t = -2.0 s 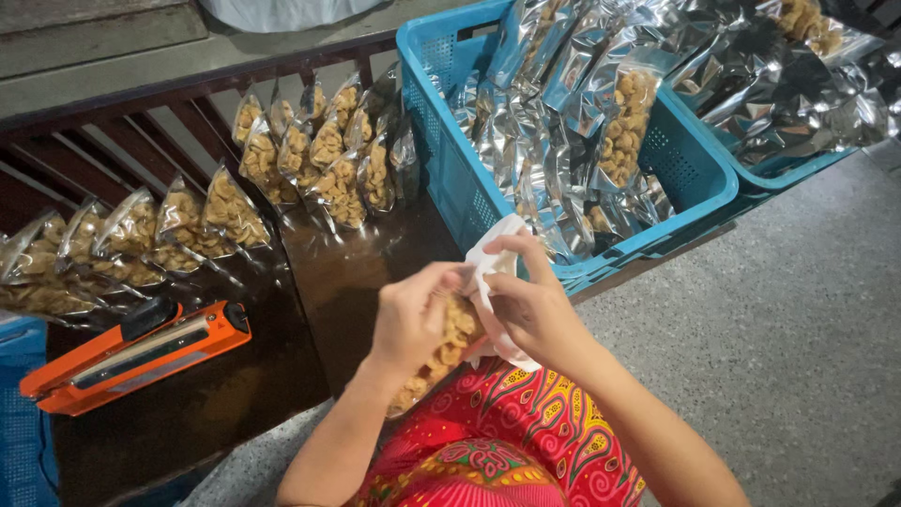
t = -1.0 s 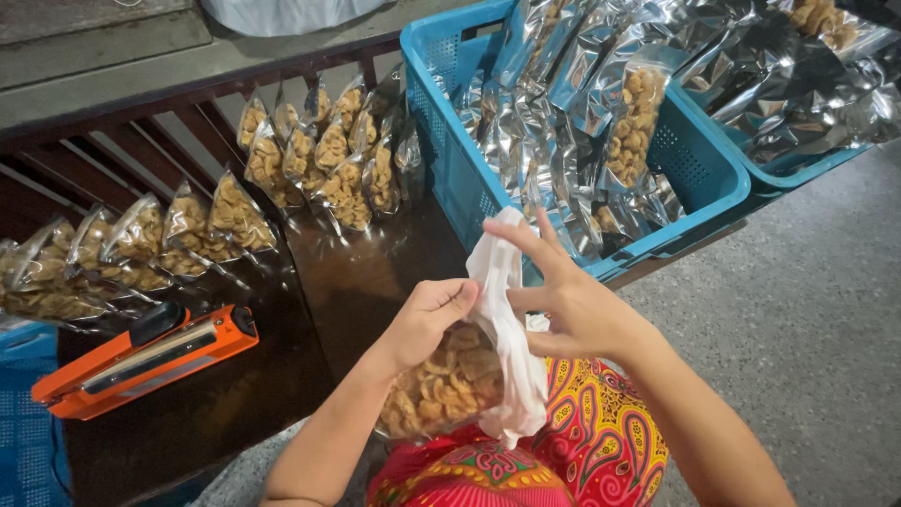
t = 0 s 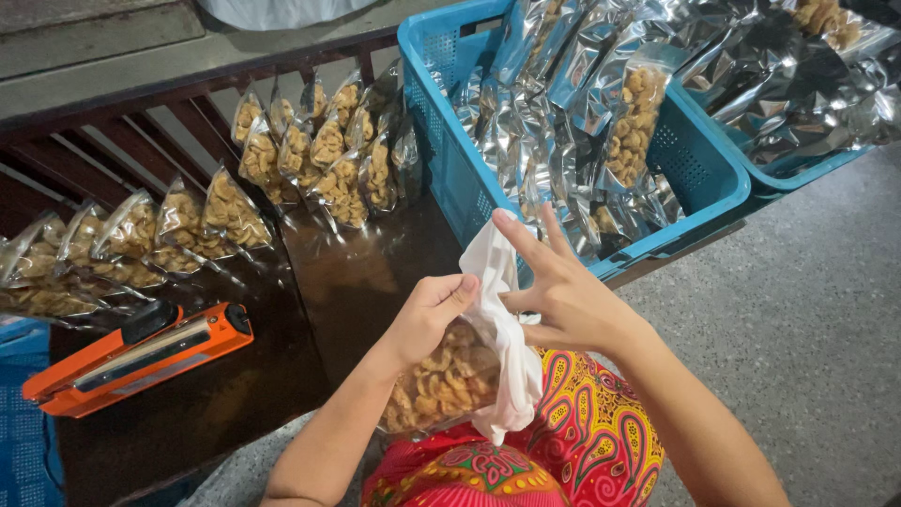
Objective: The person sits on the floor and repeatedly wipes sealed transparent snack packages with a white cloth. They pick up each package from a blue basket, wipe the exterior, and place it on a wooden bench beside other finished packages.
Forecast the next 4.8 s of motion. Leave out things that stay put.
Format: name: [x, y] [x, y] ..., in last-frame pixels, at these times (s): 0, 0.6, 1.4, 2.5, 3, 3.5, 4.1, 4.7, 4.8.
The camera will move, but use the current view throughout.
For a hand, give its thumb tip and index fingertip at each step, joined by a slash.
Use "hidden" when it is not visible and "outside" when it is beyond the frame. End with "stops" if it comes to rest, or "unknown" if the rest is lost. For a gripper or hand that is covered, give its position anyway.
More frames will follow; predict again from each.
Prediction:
white cloth: [504, 331] [502, 335] [501, 334] [488, 350] [483, 350] [484, 349] [477, 351] stops
clear and silver snack pouch: [442, 369] [441, 363] [434, 349] [436, 323] [441, 320] [447, 310] [426, 307] [416, 308] [417, 304]
left hand: [473, 281]/[487, 307] [469, 277]/[486, 293] [447, 259]/[470, 282] [461, 278]/[462, 267] [452, 284]/[456, 278] [435, 283]/[448, 274] [404, 263]/[412, 257] [391, 248]/[387, 255] [396, 251]/[399, 245]
right hand: [511, 333]/[505, 309] [509, 346]/[502, 312] [515, 336]/[502, 313] [476, 296]/[482, 282] [476, 300]/[477, 277] [478, 304]/[483, 287] [493, 315]/[498, 291] [487, 309]/[470, 273] [485, 289]/[463, 268]

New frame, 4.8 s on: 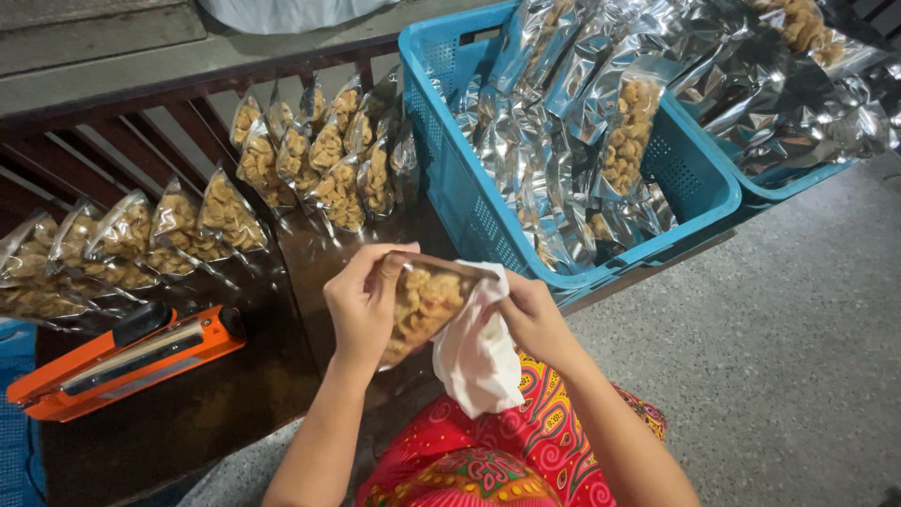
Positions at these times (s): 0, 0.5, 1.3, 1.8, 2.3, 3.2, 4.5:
white cloth: [477, 349] [461, 300] [450, 286] [457, 306] [456, 320] [456, 348] [450, 300]
clear and silver snack pouch: [420, 307] [425, 300] [424, 307] [416, 283] [380, 268] [351, 266] [415, 278]
left hand: [402, 253]/[404, 248] [427, 291]/[395, 251] [385, 313]/[430, 273] [401, 313]/[417, 259] [365, 302]/[378, 273] [304, 299]/[321, 255] [369, 306]/[433, 276]
right hand: [487, 294]/[466, 272] [463, 291]/[450, 265] [436, 315]/[422, 287] [420, 323]/[444, 263] [418, 339]/[438, 283] [430, 341]/[441, 287] [423, 309]/[452, 299]

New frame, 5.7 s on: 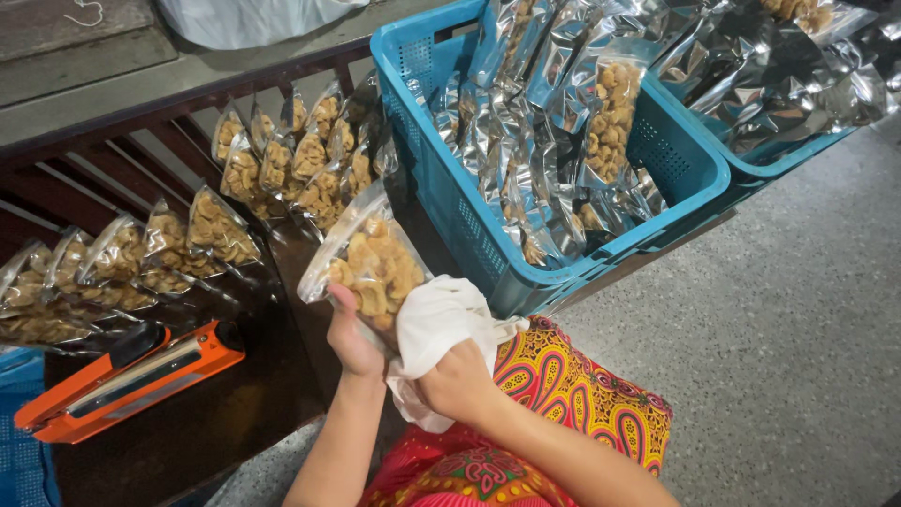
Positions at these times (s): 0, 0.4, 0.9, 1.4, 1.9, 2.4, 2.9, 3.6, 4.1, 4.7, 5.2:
white cloth: [442, 331] [446, 335] [442, 352] [456, 355] [454, 362] [440, 331] [468, 261] [529, 259] [543, 254] [562, 247] [550, 242]
clear and silver snack pouch: [372, 268] [370, 274] [347, 267] [320, 282] [332, 275] [291, 278] [262, 254] [287, 211] stops
clear and silver snack pouch: [610, 117] [610, 117] [610, 117] [610, 117] [610, 117] [610, 117] [610, 117] [610, 117] [610, 117] [610, 117] [632, 25]
left hand: [332, 290]/[360, 252] [328, 295]/[354, 250] [281, 292]/[310, 235] [236, 309]/[264, 241] [266, 291]/[288, 245] [224, 309]/[250, 249] [255, 242]/[245, 221] [291, 217]/[262, 199] [369, 173]/[337, 144] [631, 41]/[620, 29] outside
right hand: [399, 369]/[399, 329] [411, 364]/[421, 317] [414, 400]/[410, 362] [503, 313]/[452, 311] [488, 323]/[429, 331] [432, 361]/[434, 296] [516, 228]/[506, 189] [630, 193]/[604, 175] [645, 155]/[641, 153] [697, 175]/[692, 160] [677, 156]/[692, 137]

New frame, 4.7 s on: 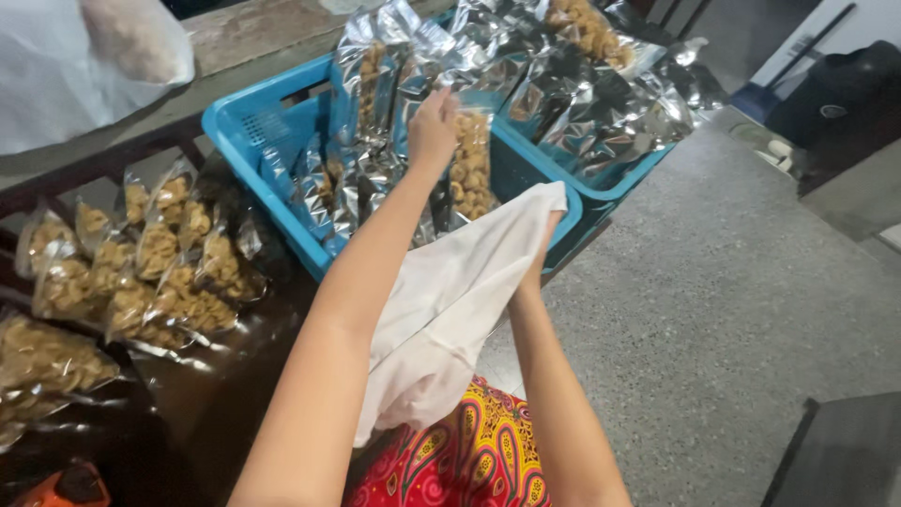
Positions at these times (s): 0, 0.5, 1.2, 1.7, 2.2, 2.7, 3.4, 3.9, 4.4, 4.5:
white cloth: [443, 303] [424, 306] [417, 364] [397, 393] [382, 413] [365, 430] [336, 474] [367, 426] [350, 405] [347, 410]
clear and silver snack pouch: [470, 162] [428, 101] [324, 361] [339, 434] [334, 462] [320, 479] [290, 505] [331, 458] [289, 435] [285, 436]
left hand: [456, 99]/[446, 87] [388, 53]/[404, 49] [260, 283]/[275, 278] [261, 363]/[278, 360] [266, 397]/[269, 392] [242, 433]/[234, 425] [232, 431]/[227, 427] [253, 418]/[275, 391] [233, 354]/[256, 341] [236, 351]/[258, 338]
right hand: [546, 212]/[542, 197] [519, 202]/[531, 179] [416, 310]/[407, 276] [378, 348]/[363, 346] [368, 377]/[355, 375] [347, 393]/[334, 393] [325, 466]/[306, 425] [332, 380]/[310, 363] [306, 351]/[266, 352] [304, 351]/[264, 351]

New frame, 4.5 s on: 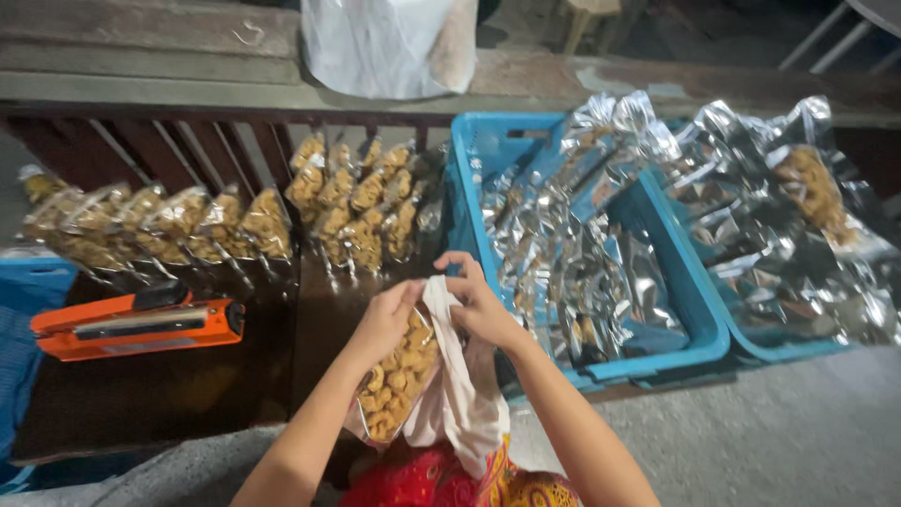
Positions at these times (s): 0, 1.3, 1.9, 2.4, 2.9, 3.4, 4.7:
white cloth: [459, 377] [452, 382] [445, 378] [454, 387] [451, 393] [443, 404] [429, 419]
clear and silver snack pouch: [396, 366] [400, 352] [389, 333] [399, 356] [386, 372] [368, 386] [365, 400]
left hand: [419, 283]/[429, 284] [428, 285]/[436, 283] [434, 279]/[441, 278] [429, 286]/[435, 285] [425, 297]/[430, 296] [409, 302]/[415, 297] [391, 335]/[398, 325]
right hand: [454, 313]/[431, 295] [460, 305]/[442, 289] [455, 304]/[443, 284] [457, 304]/[449, 293] [452, 320]/[440, 304] [439, 344]/[434, 316] [433, 356]/[425, 324]

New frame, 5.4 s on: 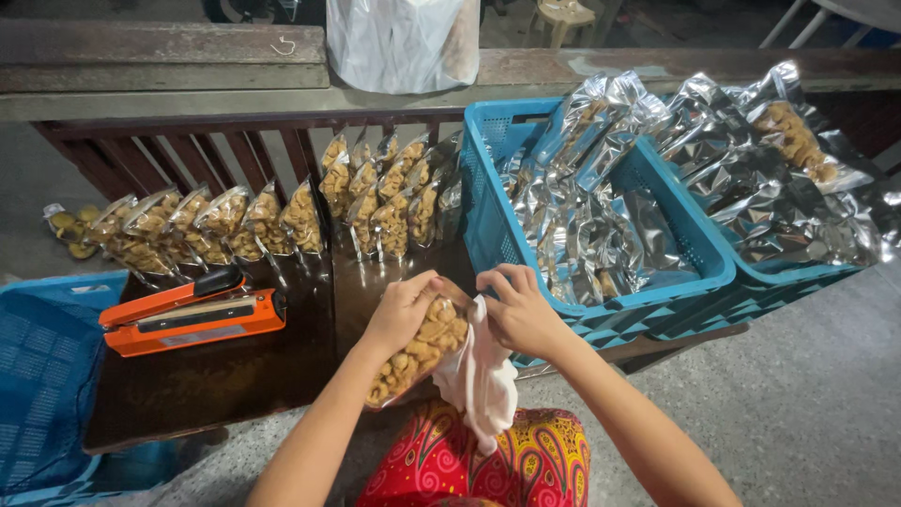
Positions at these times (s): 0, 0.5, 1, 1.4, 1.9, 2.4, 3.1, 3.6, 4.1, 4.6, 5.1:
white cloth: [479, 373] [480, 356] [475, 360] [477, 366] [488, 343] [487, 350] [448, 311] [466, 320] [466, 320] [476, 346] [475, 379]
clear and silver snack pouch: [420, 342] [420, 347] [414, 353] [417, 349] [435, 338] [449, 328] [429, 310] [439, 318] [423, 274] [434, 279] [432, 276]
left hand: [441, 281]/[441, 283] [444, 271]/[443, 277] [432, 278]/[436, 283] [407, 268]/[414, 273] [393, 264]/[402, 259] [448, 275]/[396, 244] [400, 280]/[438, 264] [424, 293]/[435, 271] [427, 273]/[422, 261] [421, 272]/[435, 269] [411, 255]/[423, 249]
right hand: [491, 320]/[482, 302] [463, 293]/[466, 287] [456, 302]/[455, 289] [474, 304]/[469, 288] [482, 274]/[475, 271] [482, 273]/[472, 260] [430, 333]/[432, 282] [446, 282]/[454, 242] [443, 314]/[461, 271] [459, 312]/[470, 270] [503, 315]/[469, 306]

